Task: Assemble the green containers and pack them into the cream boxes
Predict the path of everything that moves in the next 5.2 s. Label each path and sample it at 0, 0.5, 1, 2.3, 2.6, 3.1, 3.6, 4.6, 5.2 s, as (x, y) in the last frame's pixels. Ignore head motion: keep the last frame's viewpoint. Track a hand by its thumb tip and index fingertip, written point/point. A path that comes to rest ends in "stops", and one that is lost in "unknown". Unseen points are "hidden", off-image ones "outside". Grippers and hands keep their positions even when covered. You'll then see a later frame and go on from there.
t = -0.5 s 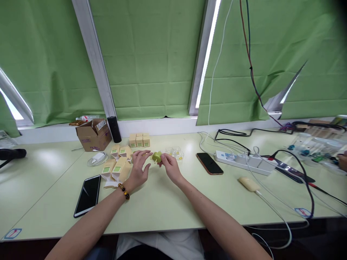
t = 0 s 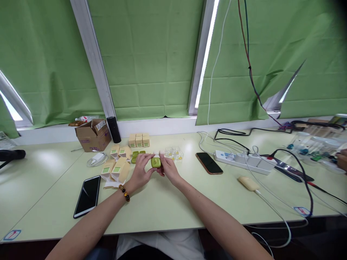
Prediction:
green square container shell: (156, 162) (146, 154) (146, 157) (144, 155) (144, 156) (147, 157) (150, 159) (152, 161) (152, 161)
small white inner jar: hidden (164, 158) (163, 158) (161, 154) (161, 154) (161, 155) (158, 158) (157, 161) (157, 161)
left hand: (155, 167)/(156, 155) (147, 159)/(146, 153) (148, 164)/(144, 152) (148, 163)/(143, 152) (148, 163)/(143, 152) (151, 163)/(146, 153) (150, 165)/(151, 155) (151, 166)/(154, 155) (152, 166)/(154, 156)
right hand: (161, 153)/(159, 166) (155, 168)/(157, 173) (167, 159)/(163, 155) (160, 158)/(163, 149) (164, 155)/(162, 149) (165, 152)/(161, 152) (156, 159)/(158, 155) (155, 162)/(155, 159) (155, 162)/(155, 160)

